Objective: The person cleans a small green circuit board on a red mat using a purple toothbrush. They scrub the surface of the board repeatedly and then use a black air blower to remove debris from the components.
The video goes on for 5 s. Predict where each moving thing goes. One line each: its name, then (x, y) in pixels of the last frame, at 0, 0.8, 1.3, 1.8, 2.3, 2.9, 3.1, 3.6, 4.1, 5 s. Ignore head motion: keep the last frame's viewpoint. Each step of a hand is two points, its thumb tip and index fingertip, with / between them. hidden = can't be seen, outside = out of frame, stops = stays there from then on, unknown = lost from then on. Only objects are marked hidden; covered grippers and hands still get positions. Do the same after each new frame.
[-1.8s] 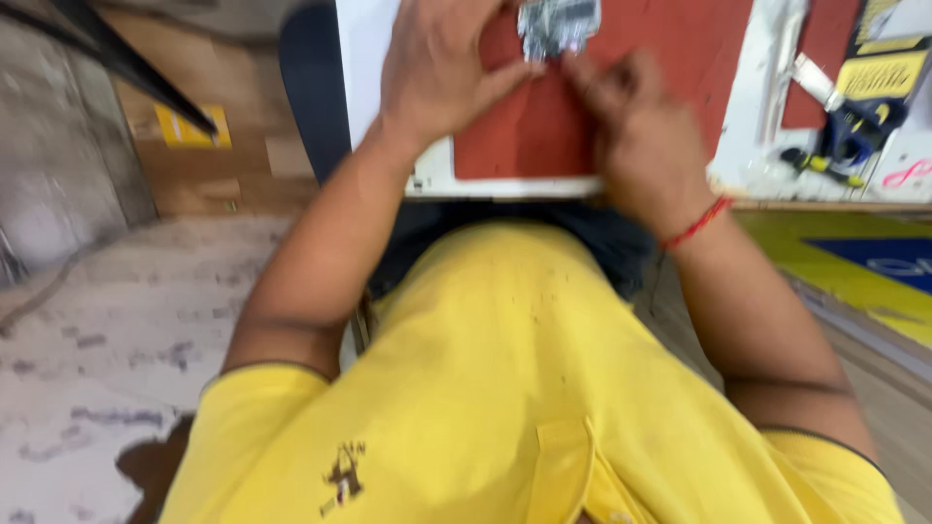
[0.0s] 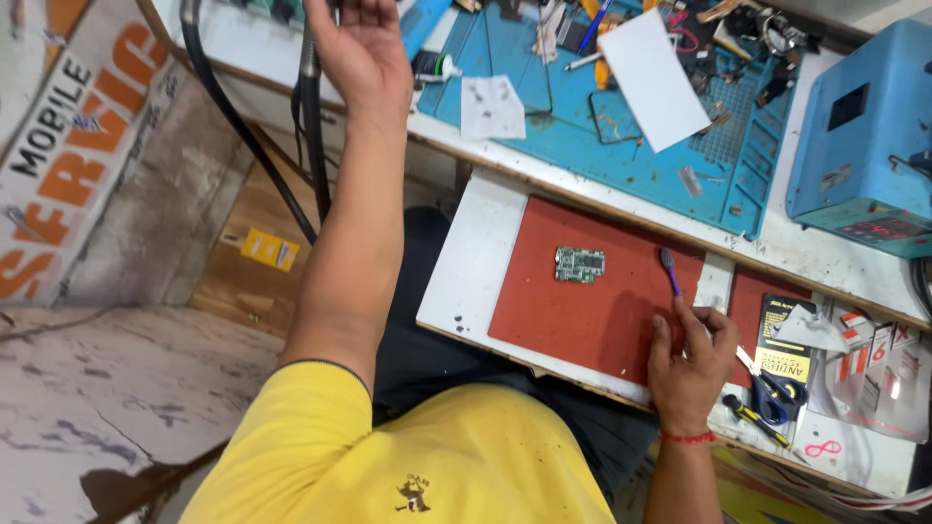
black air blower with hose: (310, 44) (489, 258) (474, 232) (488, 256) (491, 258) (496, 258) (492, 263) (484, 255) (489, 248) (486, 259)
purple toothbrush: (677, 291) (666, 273) (666, 273) (666, 273) (666, 273) (666, 273) hidden hidden hidden hidden
left hand: outside (519, 245)/(537, 242) (502, 225)/(506, 238) (503, 236)/(507, 242) (516, 239)/(519, 248) (520, 243)/(521, 252) (519, 248)/(518, 256) (508, 241)/(503, 249) (517, 242)/(512, 246) (510, 246)/(507, 254)
right hand: (657, 323)/(677, 304) (649, 283)/(632, 248) (587, 296)/(591, 244) (602, 297)/(594, 263) (601, 289)/(595, 261) (603, 295)/(596, 265) (604, 291)/(603, 265) stops

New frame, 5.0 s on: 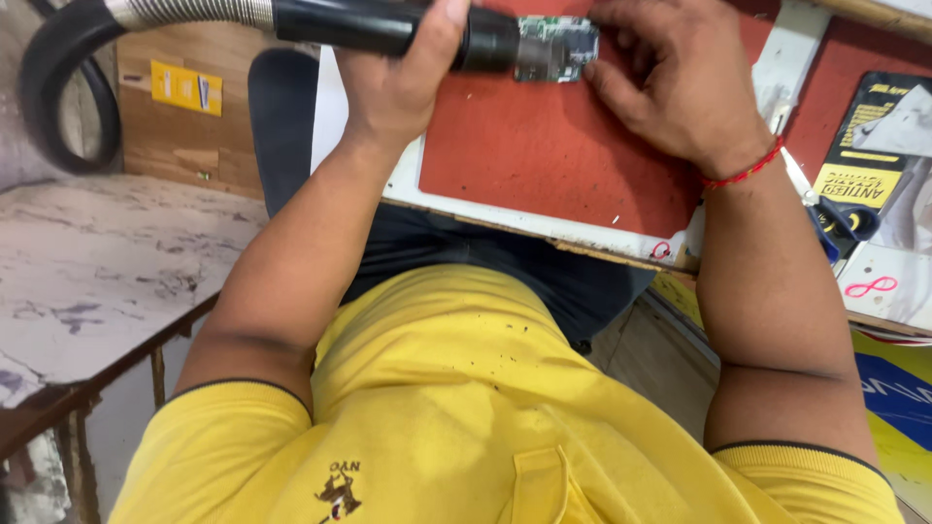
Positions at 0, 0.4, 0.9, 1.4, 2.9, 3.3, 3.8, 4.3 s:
black air blower with hose: (408, 29) (410, 35) (409, 33) (407, 31) (388, 13) (407, 28) (396, 18) (408, 26)
right hand: (600, 71)/(601, 29) (597, 70)/(599, 30) (601, 67)/(602, 34) (598, 66)/(601, 27) (601, 73)/(603, 30) (602, 63)/(604, 20) (604, 54)/(601, 13) (605, 51)/(604, 16)

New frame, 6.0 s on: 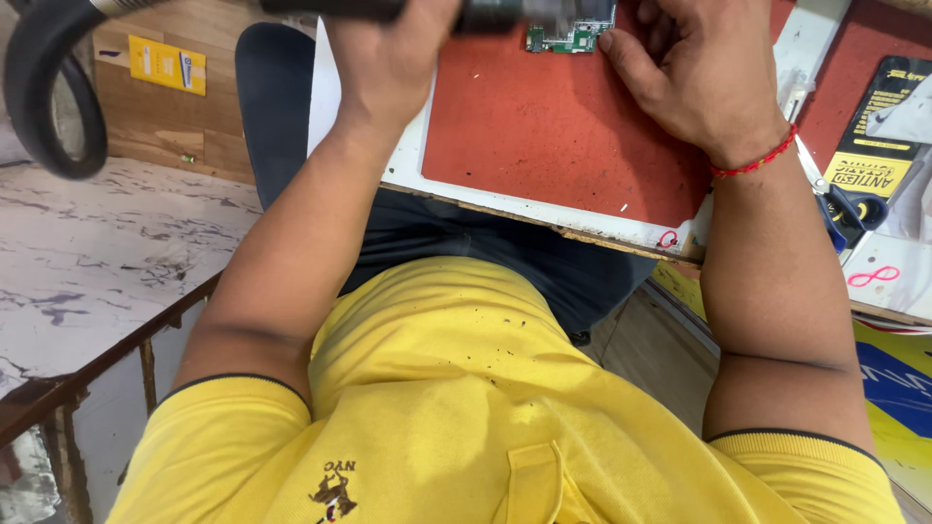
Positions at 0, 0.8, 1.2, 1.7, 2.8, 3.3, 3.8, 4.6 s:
black air blower with hose: (408, 6) (407, 5) outside (416, 32) (415, 10) (403, 2) (415, 14) (413, 9)
left hand: outside/(448, 4) outside/(461, 2) outside outside outside outside/(459, 5) outside outside
right hand: (620, 42)/(650, 37) (621, 54)/(621, 10) (619, 55)/(623, 14) (618, 54)/(621, 11) (614, 47)/(615, 6) (613, 47)/(611, 6) (614, 36)/outside (619, 49)/(622, 6)

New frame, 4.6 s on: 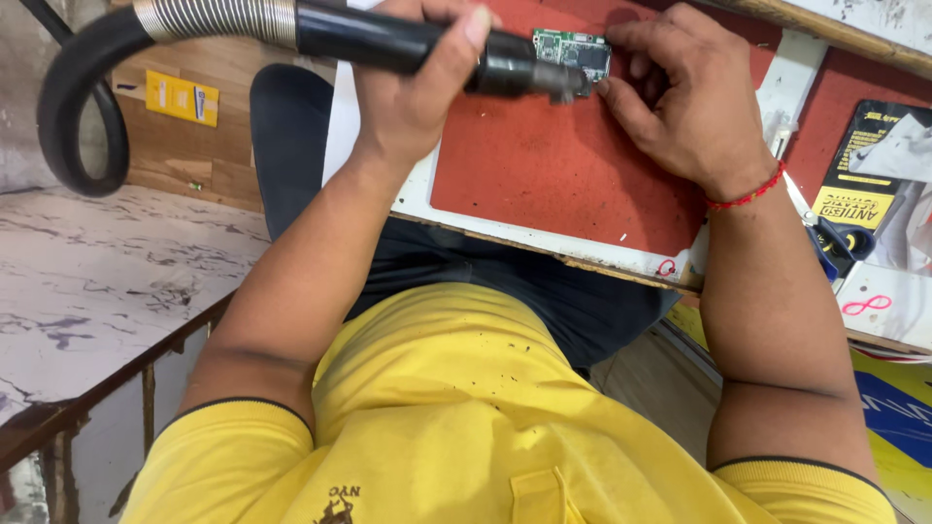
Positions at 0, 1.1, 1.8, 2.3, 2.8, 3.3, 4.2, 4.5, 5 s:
black air blower with hose: (425, 49) (435, 64) (434, 68) (422, 39) (426, 50) (443, 69) (440, 68) (439, 52) (421, 44)
left hand: (477, 31)/(476, 37) (480, 28)/(476, 35) (480, 30)/(477, 32) (477, 15)/(478, 20) (483, 31)/(482, 30) (489, 33)/(489, 32) (482, 30)/(479, 31) (473, 15)/(474, 22) (453, 11)/(461, 12)
right hand: (617, 84)/(619, 46) (617, 83)/(621, 44) (613, 85)/(616, 49) (613, 87)/(616, 52) (614, 84)/(619, 48) (613, 87)/(619, 51) (614, 91)/(619, 54) (611, 89)/(612, 44) (609, 114)/(611, 68)

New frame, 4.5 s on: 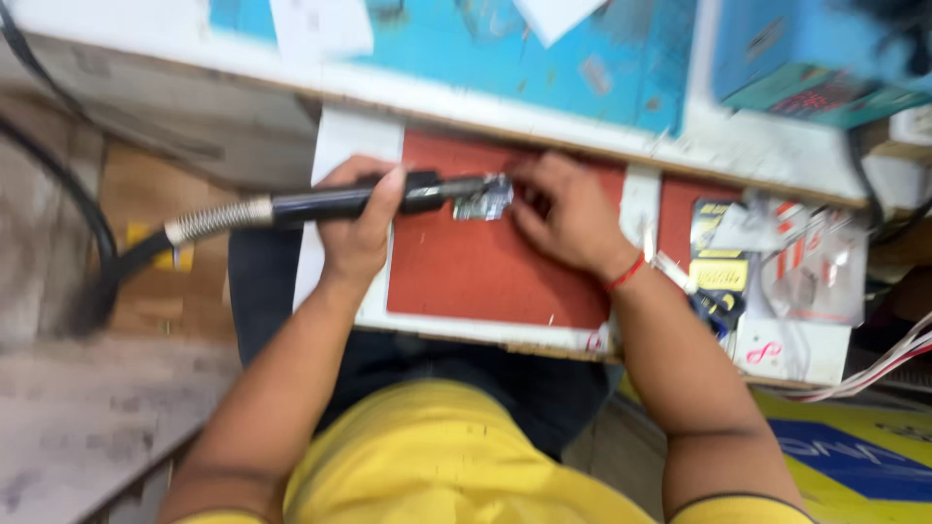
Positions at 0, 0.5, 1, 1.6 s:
black air blower with hose: (379, 198) (365, 193) (321, 169) (415, 239)
left hand: (400, 173)/(403, 175) (386, 170)/(393, 168) (343, 143)/(353, 140) (446, 239)/(442, 209)
right hand: (515, 204)/(508, 175) (518, 221)/(512, 189) (497, 153)/(489, 117) (470, 260)/(486, 188)

